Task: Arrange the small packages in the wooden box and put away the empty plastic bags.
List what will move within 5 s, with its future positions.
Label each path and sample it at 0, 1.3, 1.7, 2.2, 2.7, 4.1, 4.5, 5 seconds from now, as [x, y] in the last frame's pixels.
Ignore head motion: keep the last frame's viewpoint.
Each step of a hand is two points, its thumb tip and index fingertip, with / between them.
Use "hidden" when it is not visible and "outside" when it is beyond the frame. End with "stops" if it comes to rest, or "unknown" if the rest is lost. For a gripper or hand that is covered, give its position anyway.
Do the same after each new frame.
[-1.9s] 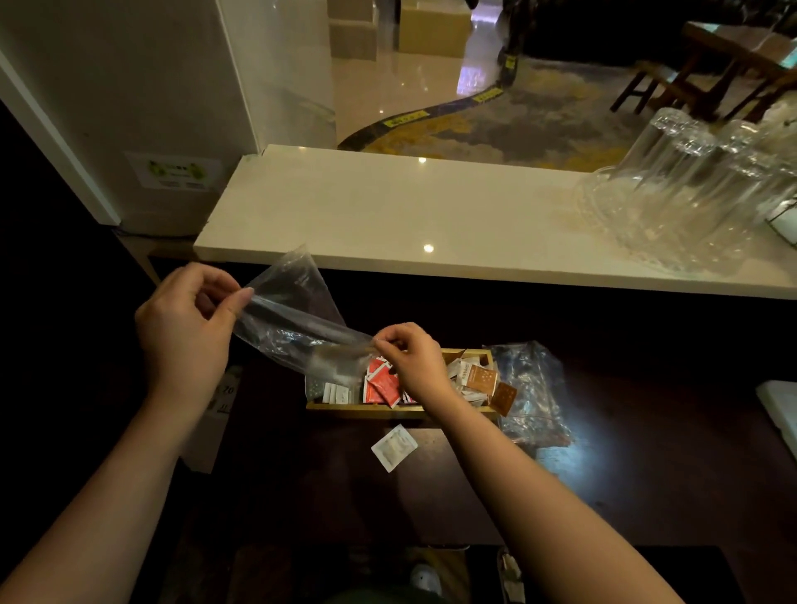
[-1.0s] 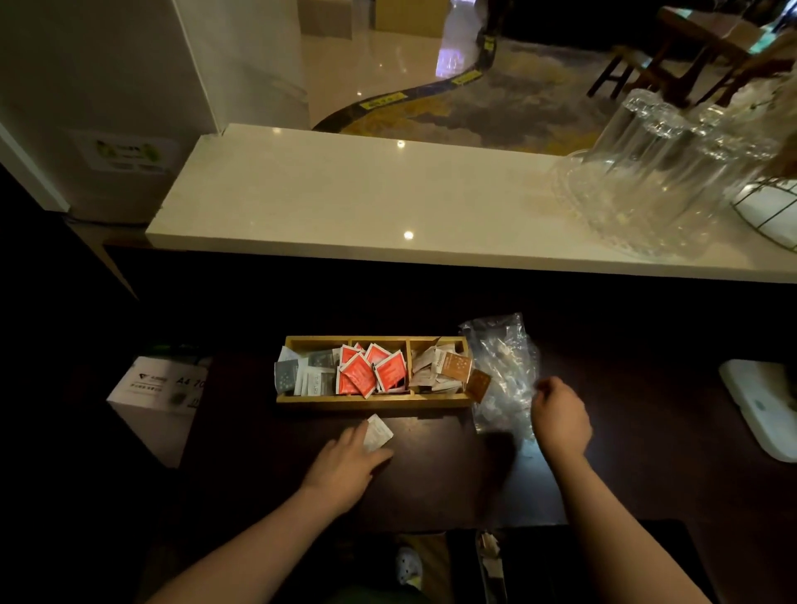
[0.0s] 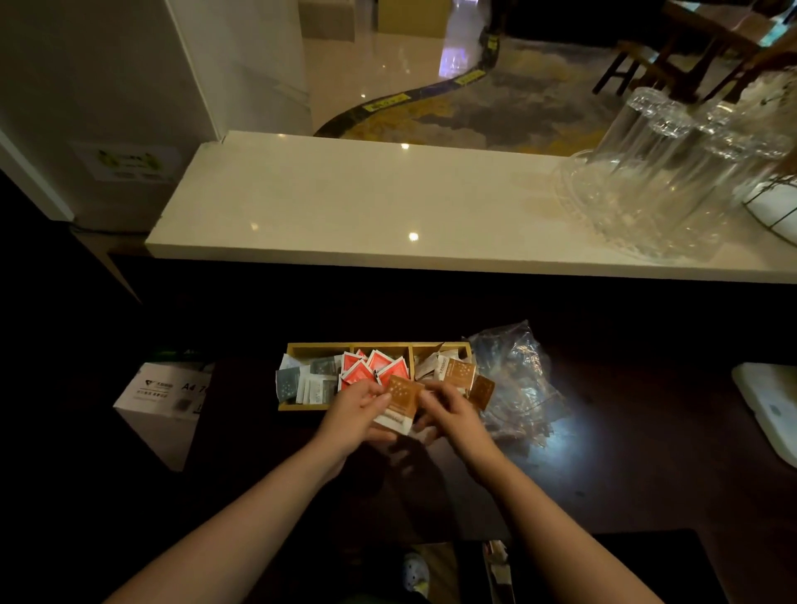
left hand: [389, 397]/[392, 399] [372, 382]/[344, 342] [380, 371]/[352, 335] [396, 383]/[396, 352] [406, 395]/[400, 353] [453, 401]/[446, 341] [448, 392]/[447, 345] [459, 389]/[451, 342]
right hand: [419, 397]/[415, 390] [433, 361]/[433, 353] [406, 378]/[415, 350] [414, 361]/[421, 356] [418, 380]/[428, 349] [469, 346]/[465, 349] [460, 351]/[460, 355] [457, 349]/[466, 349]

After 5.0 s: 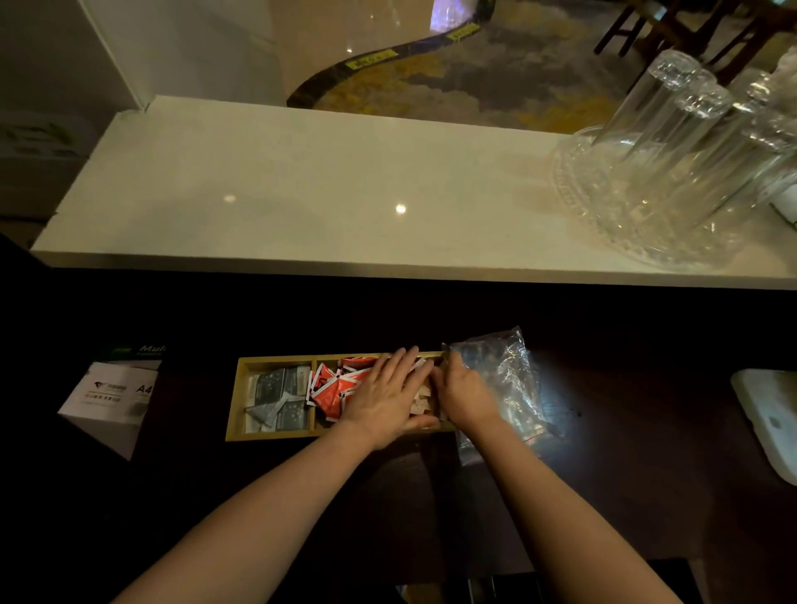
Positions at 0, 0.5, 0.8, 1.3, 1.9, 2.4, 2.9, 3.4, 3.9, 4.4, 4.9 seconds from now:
bunch of clear plastic bags: [504, 386] [504, 386] [504, 386] [493, 402] [486, 412] [495, 397] [380, 466] [326, 485] [320, 488] [318, 493] [312, 471]
left hand: [435, 414]/[428, 357] [325, 404]/[308, 370] [328, 401]/[312, 367] [356, 414]/[338, 367] [350, 415]/[335, 370] [352, 411]/[335, 366] [344, 409]/[308, 345] [268, 401]/[305, 389] [288, 427]/[306, 441] [271, 432]/[301, 420] [289, 430]/[309, 437]
right hand: [434, 366]/[445, 364] [406, 384]/[421, 350] [426, 372]/[435, 340] [511, 368]/[546, 387] [480, 401]/[494, 410] [500, 387]/[519, 367] [390, 433]/[427, 346] [368, 404]/[347, 407] [373, 393]/[359, 385] [357, 409]/[370, 420] [363, 386]/[394, 346]

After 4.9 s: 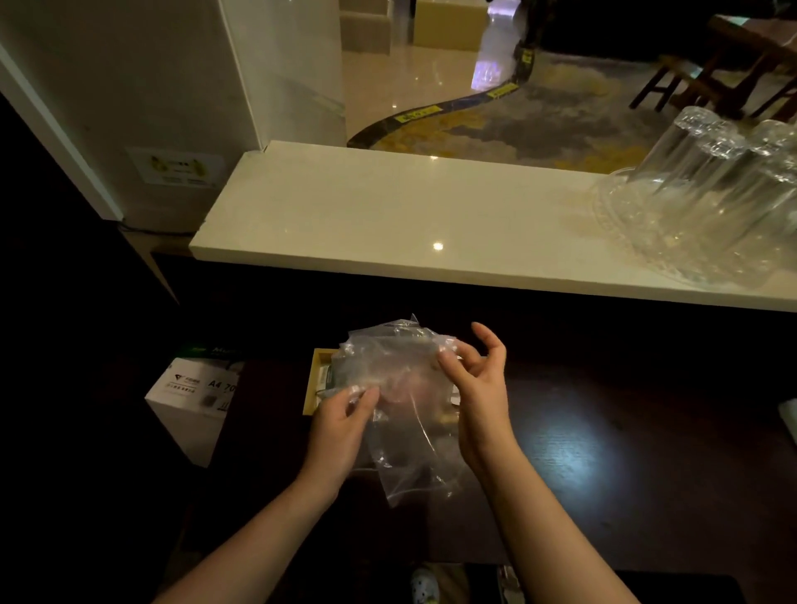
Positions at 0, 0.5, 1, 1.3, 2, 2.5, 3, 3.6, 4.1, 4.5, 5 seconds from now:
bunch of clear plastic bags: [401, 408] [399, 430] [392, 435] [389, 451] [379, 404] [376, 385] [388, 421] [393, 439] [455, 390] [583, 490] outside
left hand: [375, 387]/[389, 396] [386, 395]/[381, 410] [391, 406]/[372, 431] [396, 416]/[366, 442] [355, 361]/[344, 396] [344, 395]/[359, 379] [332, 371]/[363, 383] [385, 435]/[380, 429] [431, 426]/[434, 404] [523, 483]/[528, 476] [597, 512]/[614, 500]
right hand: [437, 354]/[461, 326] [414, 339]/[412, 335] [381, 371]/[390, 363] [386, 339]/[375, 339] [388, 412]/[382, 397] [407, 382]/[399, 358] [445, 406]/[436, 423] [437, 423]/[428, 439] [417, 443]/[427, 420] [555, 509]/[553, 522] outside

